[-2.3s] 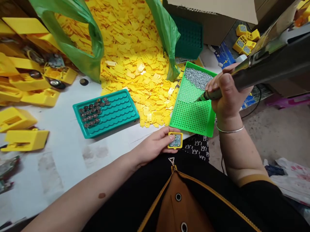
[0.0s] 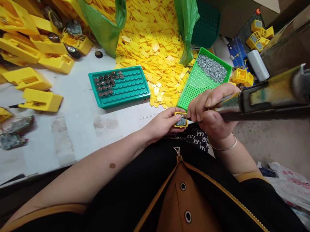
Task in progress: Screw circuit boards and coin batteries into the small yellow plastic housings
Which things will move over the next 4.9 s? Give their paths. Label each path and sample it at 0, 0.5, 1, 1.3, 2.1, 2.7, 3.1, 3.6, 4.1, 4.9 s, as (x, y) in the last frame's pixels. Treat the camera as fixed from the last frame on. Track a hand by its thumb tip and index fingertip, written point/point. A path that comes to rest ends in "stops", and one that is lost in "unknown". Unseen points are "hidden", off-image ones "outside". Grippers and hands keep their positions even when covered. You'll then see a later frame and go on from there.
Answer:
electric screwdriver: (257, 103) (282, 125) (260, 116) stops
small yellow plastic housing: (181, 121) (180, 121) (136, 125) (139, 124) (110, 110) (114, 110) (120, 111) (117, 110) (114, 107) (119, 114)
silver coin battery: hidden hidden hidden hidden (99, 70) (99, 70) (99, 70) (105, 89) (111, 107) (111, 109)
left hand: (186, 117)/(185, 115) (182, 118)/(185, 113) (140, 133)/(138, 118) (141, 131)/(145, 116) (105, 109)/(115, 95) (113, 110)/(119, 96) (108, 111)/(122, 97) (107, 107)/(118, 95) (109, 110)/(115, 94) (113, 115)/(123, 100)
right hand: (203, 115)/(198, 109) (278, 128)/(284, 106) (172, 112)/(163, 100) (121, 76)/(122, 80) (107, 110)/(120, 112) (113, 106)/(112, 99) (121, 77)/(126, 74) (120, 70)/(125, 76) (117, 107)/(122, 110) (114, 71)/(121, 79)

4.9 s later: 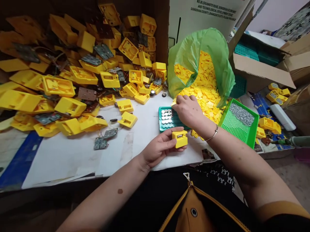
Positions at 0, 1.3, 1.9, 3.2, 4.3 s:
small yellow plastic housing: (180, 139) (179, 140) (182, 143) (188, 141) (205, 154)
flat yellow battery cover: hidden hidden hidden (193, 144) (207, 150)
left hand: (178, 139)/(182, 129) (177, 135)/(182, 130) (189, 141)/(188, 140) (196, 148)/(190, 136) (213, 151)/(208, 151)
right hand: (175, 107)/(176, 111) (201, 125)/(198, 126) (208, 128)/(200, 124) (195, 146)/(196, 145) outside/(299, 145)

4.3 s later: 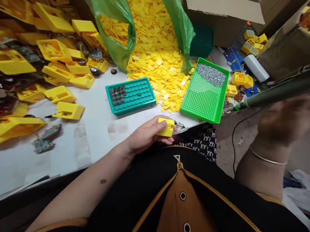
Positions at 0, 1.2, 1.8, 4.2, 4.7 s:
electric screwdriver: (275, 93) (266, 58) (252, 93) (242, 97) (242, 97)
small yellow plastic housing: (166, 127) (181, 119) (180, 120) hidden hidden
small yellow plastic housing: (68, 111) (68, 111) (68, 111) (88, 117) (119, 128)
small wired circuit board: (51, 132) (51, 132) (51, 132) (107, 148) (145, 126)
flat yellow battery cover: (167, 123) (182, 115) (181, 116) hidden hidden
left hand: (170, 122)/(172, 123) (186, 112)/(185, 117) (181, 112)/(183, 115) (55, 126)/(58, 102) (115, 143)/(104, 114)
right hand: (291, 95)/(255, 90) (224, 66)/(227, 62) (242, 95)/(250, 86) (164, 140)/(162, 100) (137, 148)/(136, 132)

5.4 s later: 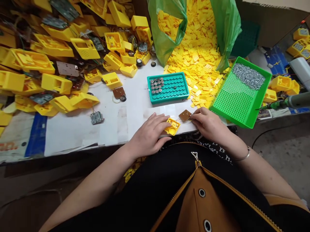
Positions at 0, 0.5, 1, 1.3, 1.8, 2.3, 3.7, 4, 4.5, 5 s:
small yellow plastic housing: (171, 126) (179, 118) (179, 120) (180, 125) (174, 121) (182, 123) (176, 122) (176, 118) (178, 119) (181, 121)
small wired circuit board: (185, 116) (190, 110) (183, 105) (175, 110) (175, 110) (175, 110) (187, 114) (181, 128) (184, 124) hidden
small black round buzzer: hidden hidden hidden hidden (192, 120) (187, 119) hidden (179, 121) (181, 122) hidden
left hand: (170, 137)/(171, 126) (181, 124)/(174, 110) (187, 126)/(179, 118) (187, 130)/(180, 111) (180, 129)/(174, 118) (188, 134)/(185, 116) (186, 123)/(184, 116) (178, 127)/(180, 110) (180, 125)/(182, 113) (184, 131)/(186, 114)
right hand: (193, 120)/(188, 120) (189, 112)/(190, 112) (190, 101)/(185, 102) (194, 120)/(190, 122) (193, 123)/(191, 122) (186, 120)/(186, 118) (185, 115)/(189, 116) (188, 128)/(182, 129) (189, 127)/(181, 119) (191, 128)/(176, 121)

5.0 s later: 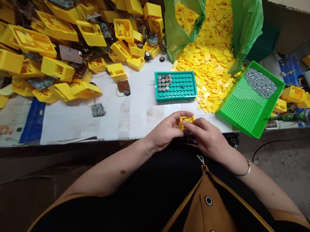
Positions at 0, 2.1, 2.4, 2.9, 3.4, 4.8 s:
electric screwdriver: (298, 117) outside outside outside outside outside
small yellow plastic housing: (186, 122) (215, 126) (217, 123) (218, 122) (217, 123) (210, 130)
left hand: (189, 134)/(192, 116) (218, 119)/(221, 120) (224, 117)/(220, 119) (227, 115)/(220, 120) (223, 117)/(222, 119) (215, 121)/(213, 124)
right hand: (196, 131)/(181, 123) outside outside outside unknown

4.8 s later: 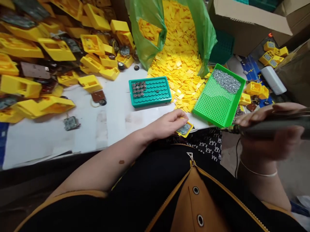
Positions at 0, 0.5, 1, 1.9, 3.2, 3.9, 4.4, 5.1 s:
electric screwdriver: (275, 128) hidden hidden (247, 111) stops
small yellow plastic housing: (185, 129) (156, 129) (151, 124) (148, 115) (143, 115) (149, 116) (152, 123) (146, 117)
silver coin battery: hidden hidden hidden (151, 116) (142, 112) (148, 113) (147, 114) (144, 114)
silver coin battery: hidden hidden hidden hidden hidden (156, 113) (152, 113) (146, 113)
left hand: (187, 121)/(187, 123) (160, 134)/(160, 125) (154, 132)/(158, 120) (146, 116)/(151, 105) (139, 113)/(144, 105) (146, 115)/(151, 105) (147, 121)/(155, 111) (142, 116)/(150, 108)
right hand: (297, 119)/(286, 101) (164, 100)/(160, 98) (152, 93)/(154, 99) (150, 116)/(152, 119) (160, 116)/(157, 116) (158, 114)/(153, 112) (152, 114)/(157, 103) (150, 99)/(152, 102)

